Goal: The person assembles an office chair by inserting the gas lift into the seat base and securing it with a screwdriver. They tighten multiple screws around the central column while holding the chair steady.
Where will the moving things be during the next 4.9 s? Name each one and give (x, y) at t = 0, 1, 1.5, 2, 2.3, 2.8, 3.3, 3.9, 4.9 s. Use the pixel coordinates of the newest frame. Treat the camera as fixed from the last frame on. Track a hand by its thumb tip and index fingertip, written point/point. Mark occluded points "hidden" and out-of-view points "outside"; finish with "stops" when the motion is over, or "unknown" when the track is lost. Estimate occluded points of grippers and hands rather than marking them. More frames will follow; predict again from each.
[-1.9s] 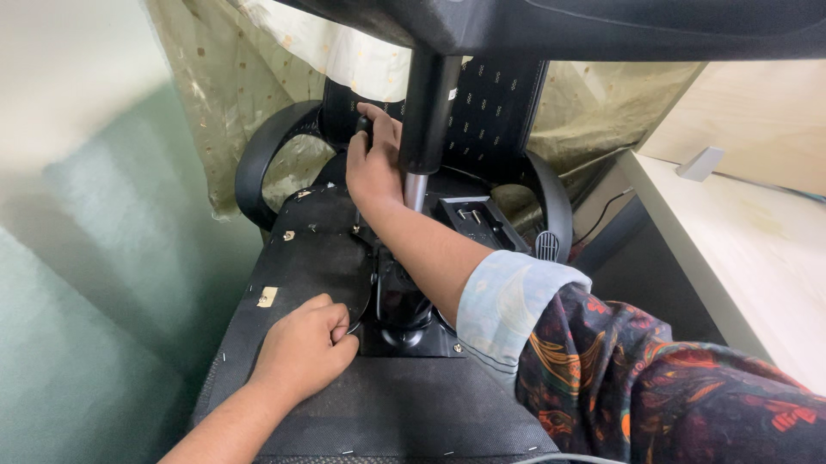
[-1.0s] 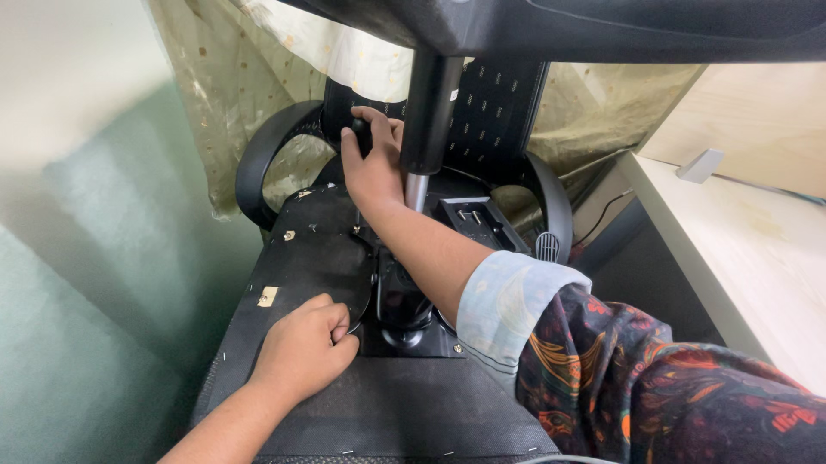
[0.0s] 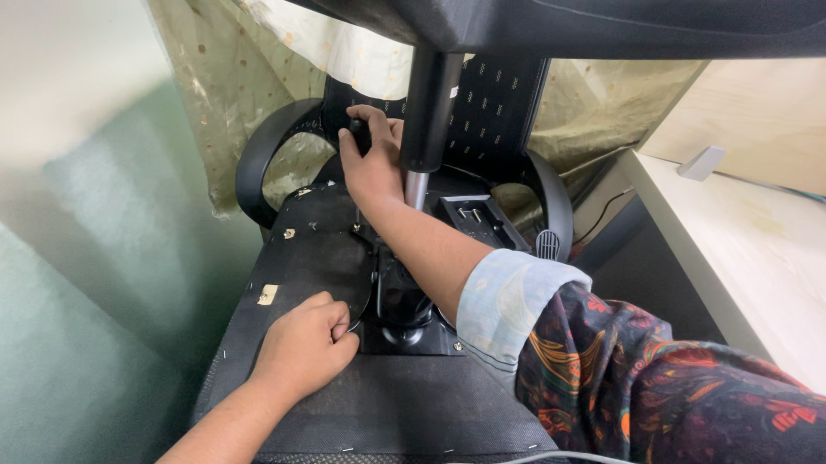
left hand: (346, 336)/(329, 340) (346, 337)/(330, 341) (346, 336)/(330, 338) (348, 337)/(332, 339) (350, 336)/(334, 334) (350, 334)/(345, 328) (350, 333)/(345, 327) (349, 334)/(353, 320) (351, 332)/(353, 323)
right hand: (346, 139)/(354, 117) (343, 135)/(352, 116) (346, 135)/(352, 113) (358, 130)/(361, 98) (350, 135)/(352, 108) (360, 137)/(360, 106) stops

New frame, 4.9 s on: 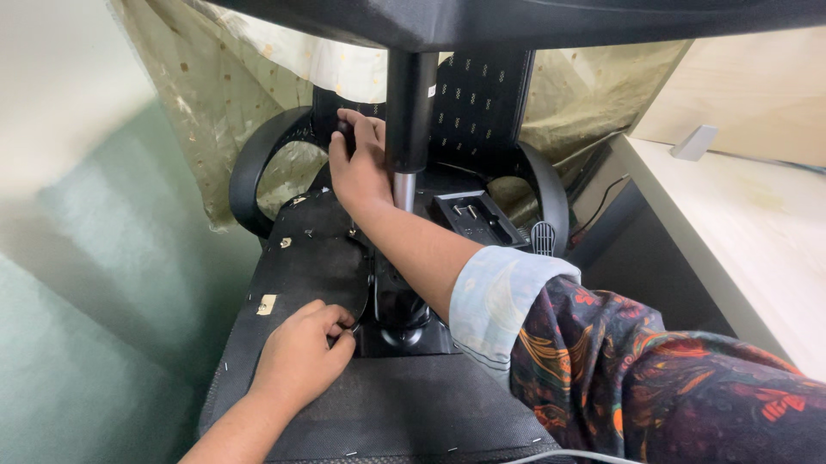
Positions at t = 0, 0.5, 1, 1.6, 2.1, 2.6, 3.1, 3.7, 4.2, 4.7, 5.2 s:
left hand: (348, 336)/(349, 326) (347, 334)/(349, 327) (328, 268)/(322, 259) (322, 277)/(311, 255) (310, 272)/(284, 241) (309, 273)/(288, 246) (307, 277)/(299, 264) stops
right hand: (337, 135)/(342, 114) (335, 138)/(338, 115) (343, 139)/(344, 114) (338, 145)/(340, 121) (336, 140)/(343, 117) (354, 139)/(353, 111) (344, 134)/(343, 116) (340, 138)/(345, 117) stops

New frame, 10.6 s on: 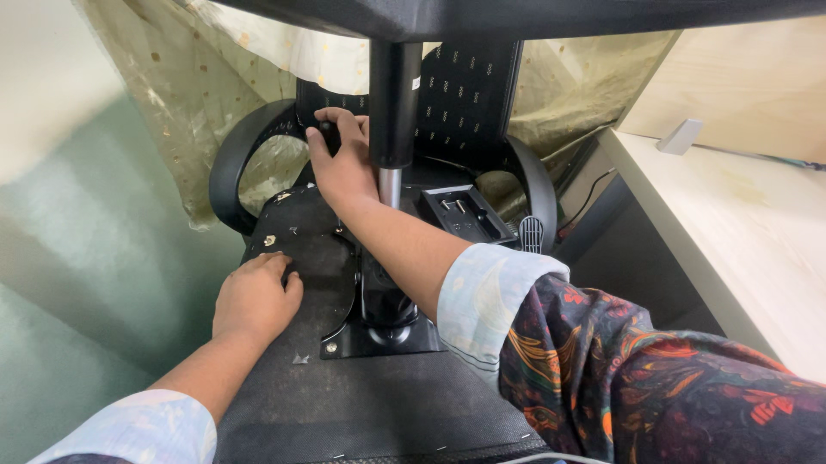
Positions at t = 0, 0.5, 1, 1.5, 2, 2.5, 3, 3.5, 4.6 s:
black-handled screwdriver: (329, 138) (329, 138) (332, 137) (335, 127) (333, 127) (330, 135) (336, 132) (333, 137) (305, 163)
right hand: (313, 134)/(321, 116) (311, 139)/(323, 115) (314, 137)/(335, 113) (330, 131)/(331, 107) (327, 132)/(330, 104) (315, 141)/(329, 117) (326, 138)/(337, 114) (316, 142)/(339, 118) (281, 177)/(294, 144)

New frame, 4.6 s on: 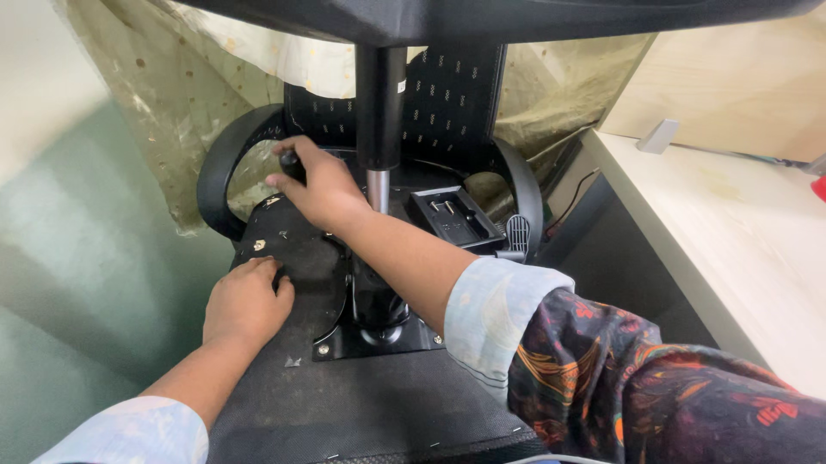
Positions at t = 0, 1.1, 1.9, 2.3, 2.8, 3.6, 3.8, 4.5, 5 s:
black-handled screwdriver: (293, 166) (287, 284) (300, 276) stops
small silver screw: (449, 208) (449, 208) hidden hidden hidden hidden hidden (419, 225) (418, 227)
left hand: (283, 278)/(275, 264) (311, 284)/(307, 265) stops
right hand: (269, 181)/(281, 148) (299, 262)/(266, 250) (448, 201)/(446, 191) (431, 194)/(442, 196) (435, 203)/(451, 214) (461, 214)/(466, 213) (449, 204)/(453, 201) (423, 221)/(423, 212) (420, 224)/(421, 215)

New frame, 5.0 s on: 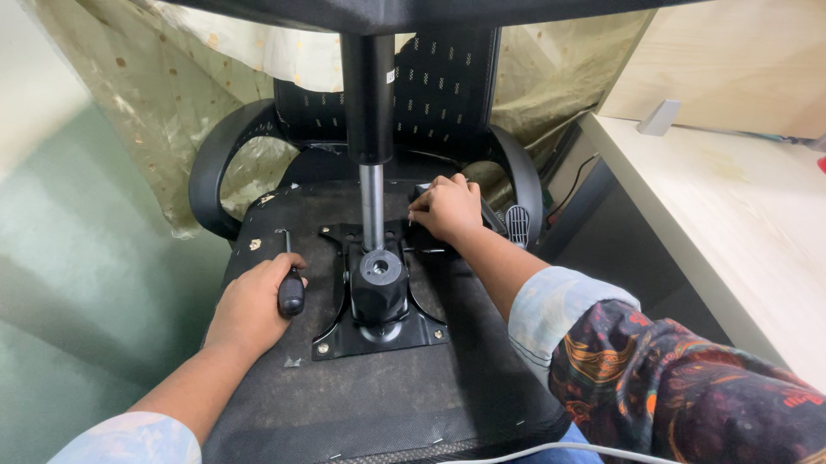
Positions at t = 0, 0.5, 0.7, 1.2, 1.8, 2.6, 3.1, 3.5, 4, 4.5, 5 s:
black-handled screwdriver: (290, 281) (289, 281) (290, 281) (289, 280) (290, 281) (289, 281) (290, 281) (290, 280) (290, 282) (290, 277) (359, 192)
left hand: (301, 281)/(300, 266) (300, 281)/(300, 266) (295, 285)/(299, 266) (291, 289)/(298, 266) (295, 286)/(298, 268) (289, 292)/(299, 266) (291, 289)/(299, 267) (291, 287)/(299, 265) (293, 288)/(300, 266) (293, 297)/(301, 260) (377, 213)/(346, 213)
right hand: (413, 219)/(413, 209) (413, 219)/(418, 215) (413, 221)/(418, 217) (411, 218)/(415, 212) (414, 215)/(422, 202) (409, 220)/(417, 212) (408, 220)/(416, 214) (406, 222)/(421, 202) (402, 222)/(419, 215) (405, 229)/(418, 217) (406, 176)/(391, 162)

